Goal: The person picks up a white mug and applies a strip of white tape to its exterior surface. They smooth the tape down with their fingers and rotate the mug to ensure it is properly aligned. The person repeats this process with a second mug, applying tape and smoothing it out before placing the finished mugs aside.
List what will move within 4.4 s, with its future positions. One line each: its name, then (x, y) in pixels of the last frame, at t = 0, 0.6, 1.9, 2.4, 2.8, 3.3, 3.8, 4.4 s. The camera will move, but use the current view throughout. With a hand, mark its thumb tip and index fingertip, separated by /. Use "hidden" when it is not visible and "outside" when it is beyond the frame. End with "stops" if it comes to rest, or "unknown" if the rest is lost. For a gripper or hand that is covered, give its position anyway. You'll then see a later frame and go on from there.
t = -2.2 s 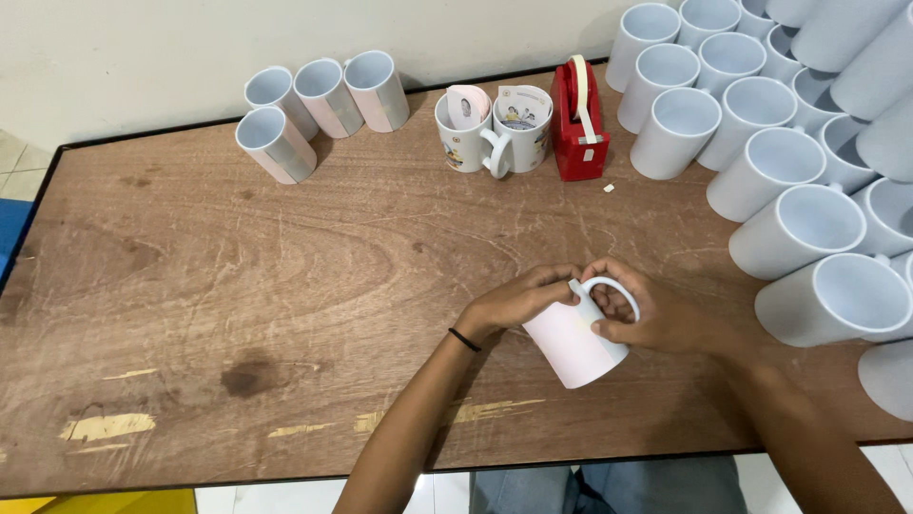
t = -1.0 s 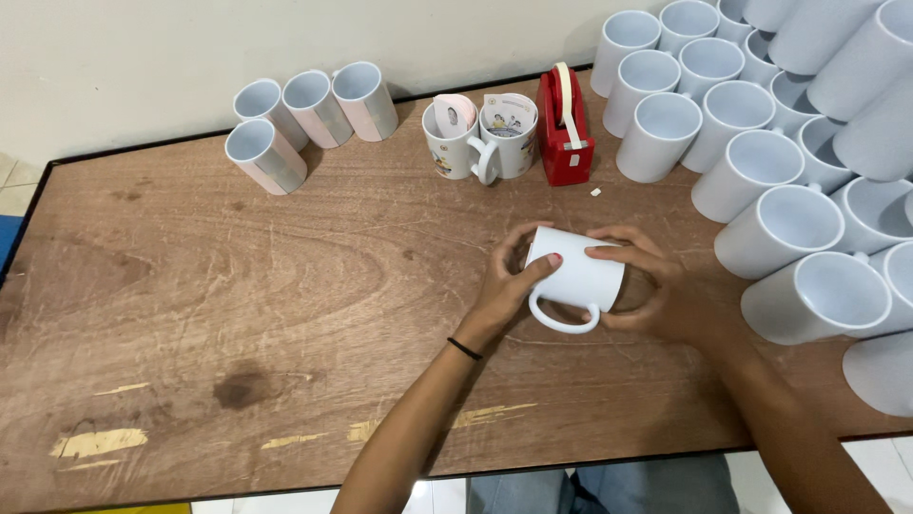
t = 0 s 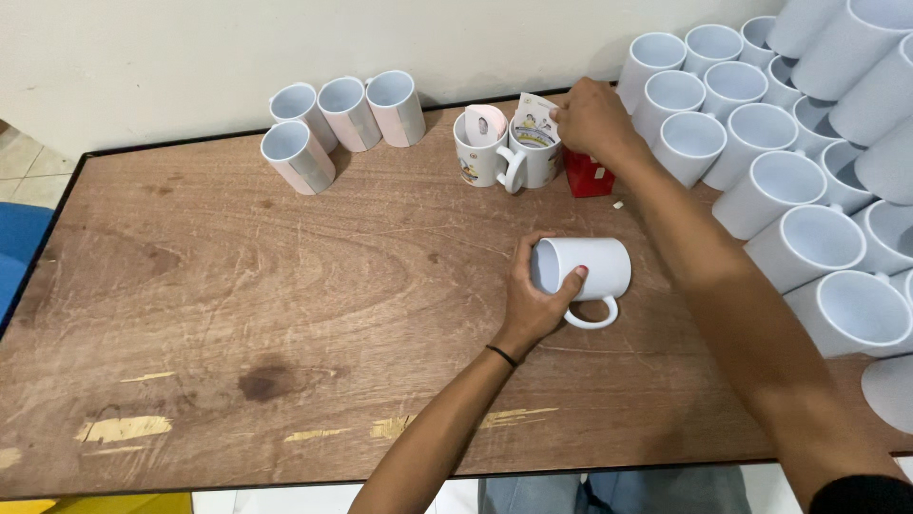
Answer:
white mug with pink paper wrap: (582, 270) (585, 273) (589, 276) (600, 270) (603, 270) (591, 260) stops
pink printed transfer paper: (536, 117) (595, 240) (592, 246) (603, 243) (606, 244) (591, 240) (595, 252) (600, 254)
left hand: (579, 269)/(554, 239) (599, 280)/(557, 234) (576, 245)/(564, 252) (578, 241)/(577, 235) (582, 247)/(582, 241) (574, 255)/(564, 227) (582, 283)/(569, 227) (582, 284)/(572, 232)
right hand: (551, 115)/(557, 128) (603, 283)/(605, 271) (614, 236)/(585, 255) (626, 240)/(600, 246) (631, 246)/(608, 238) (640, 222)/(608, 214) (599, 143)/(604, 148) (604, 155)/(627, 141)

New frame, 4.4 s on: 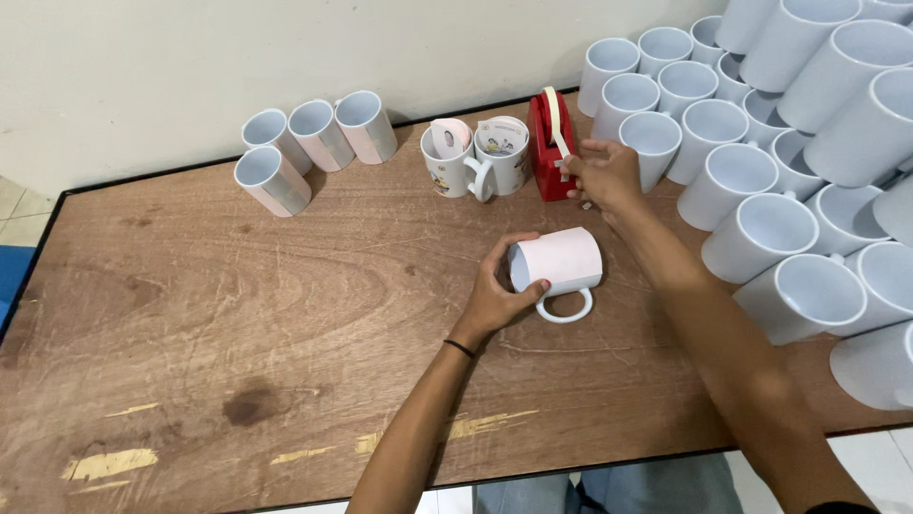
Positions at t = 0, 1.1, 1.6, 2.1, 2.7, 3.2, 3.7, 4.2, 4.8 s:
small strip of tape: hidden (567, 165) (572, 219) (578, 288) (566, 287) (564, 284) (565, 278) (568, 276) (571, 274)
right hand: (563, 160)/(585, 146) (567, 174)/(581, 168) (577, 190)/(592, 170) (584, 285)/(607, 294) (569, 284)/(598, 301) (569, 282)/(601, 305) (570, 290)/(606, 301) (562, 274)/(623, 231) (589, 274)/(624, 243)

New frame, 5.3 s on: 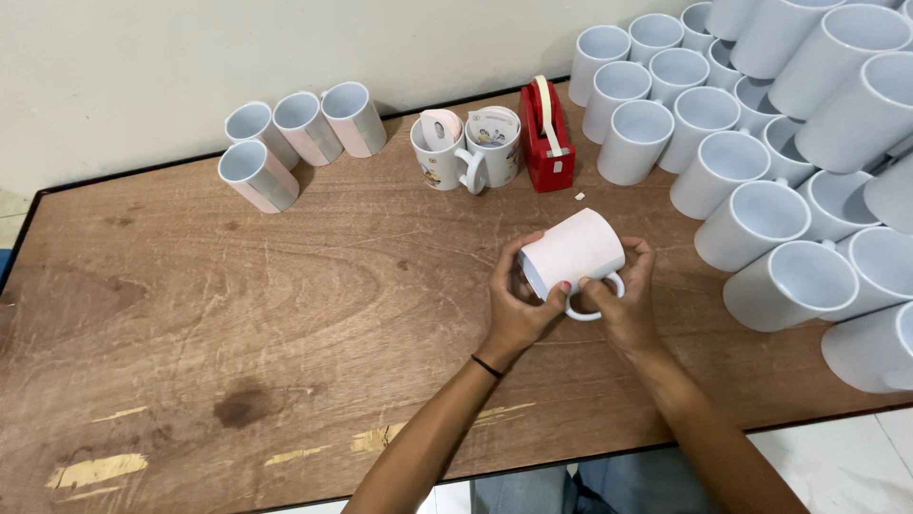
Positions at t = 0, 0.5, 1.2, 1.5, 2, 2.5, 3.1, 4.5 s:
white mug with pink paper wrap: (572, 254) (577, 256) (579, 255) (567, 250) (563, 257) (556, 258) (549, 262) (541, 268)
pink printed transfer paper: (573, 250) (579, 252) (580, 252) (567, 244) (564, 258) (557, 264) (552, 269) (548, 270)
left hand: (567, 284)/(535, 232) (577, 292)/(543, 237) (576, 294)/(543, 240) (555, 280)/(528, 226) (543, 274)/(543, 236) (529, 243)/(528, 229) (522, 245)/(521, 234) (520, 243)/(515, 240)
right hand: (579, 284)/(623, 243) (596, 279)/(630, 239) (607, 274)/(637, 237) (638, 225)/(582, 233) (586, 215)/(559, 234) (586, 229)/(564, 223) (577, 234)/(554, 226) (561, 161)/(574, 144)

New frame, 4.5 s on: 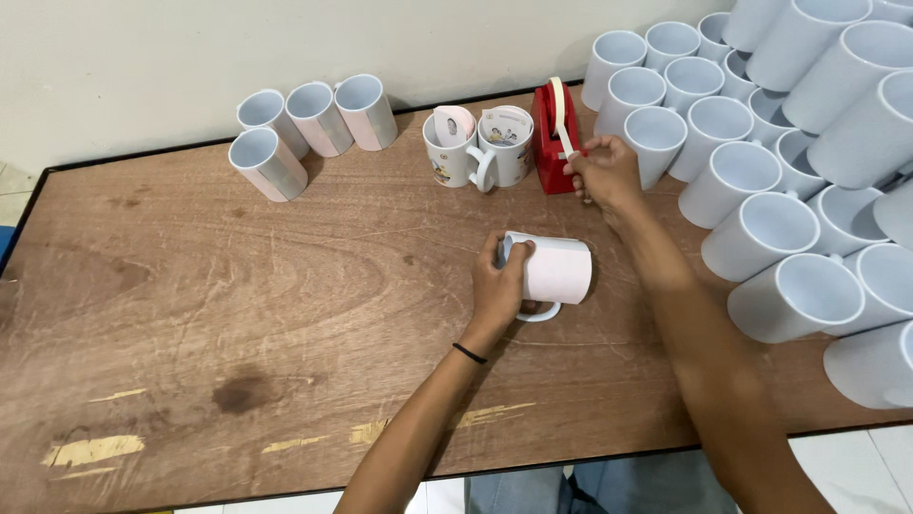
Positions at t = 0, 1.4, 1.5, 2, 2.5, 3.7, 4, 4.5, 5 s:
white mug with pink paper wrap: (548, 268) (546, 322) stops
pink printed transfer paper: (555, 271) (546, 325) stops
small strip of tape: (569, 154) (555, 290) (555, 290) (554, 293) (553, 295) (560, 301) stops
left hand: (529, 243)/(522, 240) (548, 278)/(551, 279) stops
right hand: (572, 163)/(586, 146) (560, 302)/(566, 273) (558, 300)/(564, 271) (557, 302)/(558, 276) (556, 299)/(556, 286) (560, 298)/(567, 279) (562, 300)/(565, 277) (563, 300)/(567, 279) (565, 309)/(570, 283)

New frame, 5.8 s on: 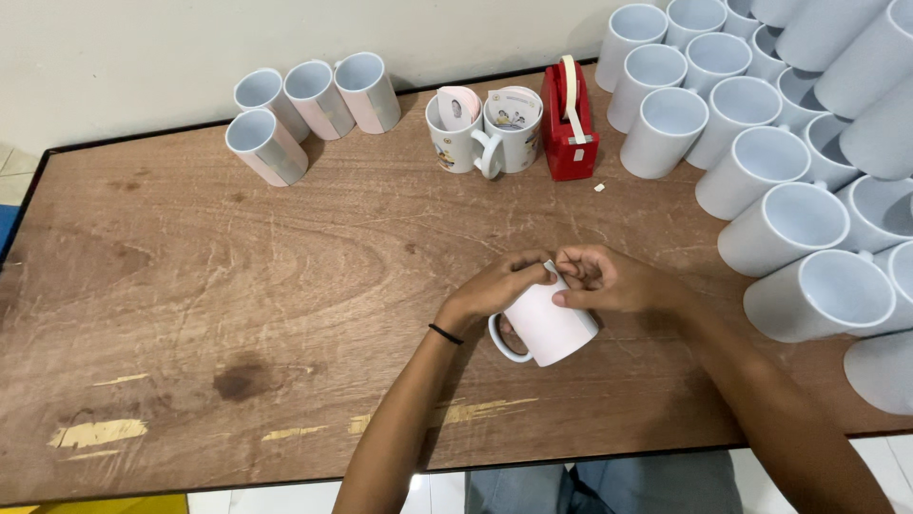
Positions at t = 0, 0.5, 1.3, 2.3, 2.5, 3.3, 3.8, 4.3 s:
white mug with pink paper wrap: (551, 320) (551, 319) (540, 264) (573, 304) (548, 285) (317, 152) (323, 136) (320, 139)
pink printed transfer paper: (551, 323) (552, 323) (544, 268) (551, 337) (526, 318) hidden hidden hidden
left hand: (552, 273)/(558, 276) (554, 275)/(562, 277) (534, 230)/(525, 225) (476, 216)/(486, 226) (441, 206)/(447, 213) (256, 222)/(264, 237) (270, 220)/(281, 235) (267, 221)/(279, 235)
right hand: (557, 299)/(560, 286) (549, 300)/(570, 282) (551, 289)/(554, 234) (574, 358)/(569, 270) (545, 338)/(541, 252) (277, 181)/(306, 125) (289, 166)/(314, 113) (293, 175)/(313, 109)

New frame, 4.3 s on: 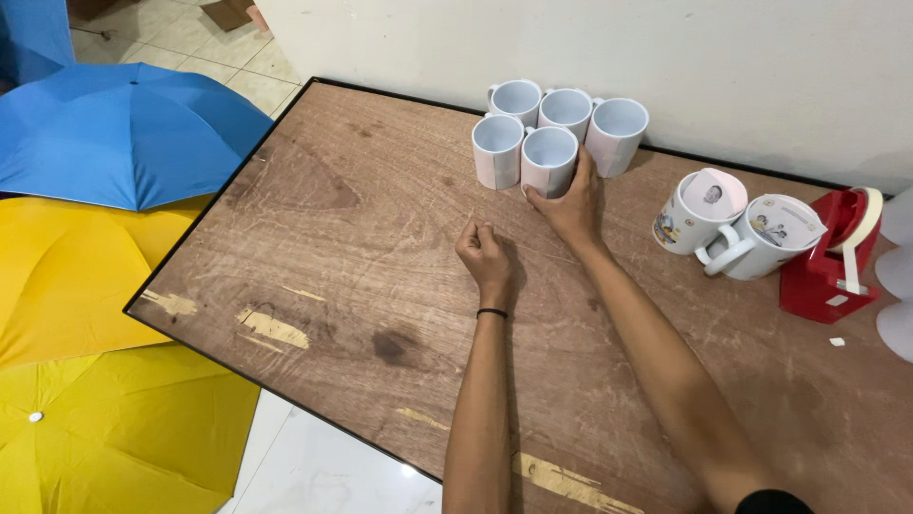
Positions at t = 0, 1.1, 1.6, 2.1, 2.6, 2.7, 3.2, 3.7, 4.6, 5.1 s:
plain white mug: outside outside outside outside outside outside outside outside (744, 361) (752, 365)
left hand: (489, 224)/(494, 241) (486, 225)/(491, 240) (487, 223)/(492, 240) (671, 282)/(672, 293) (909, 404)/(891, 418) (907, 397)/(898, 415) (883, 390)/(884, 410) (877, 363)/(865, 324) (758, 341)/(780, 329) (802, 368)/(785, 357)
right hand: (527, 192)/(578, 143) (523, 188)/(579, 144) (526, 200)/(594, 152) (705, 290)/(709, 279) (910, 403)/outside outside outside outside (802, 429)/(817, 387) (784, 430)/(809, 377)

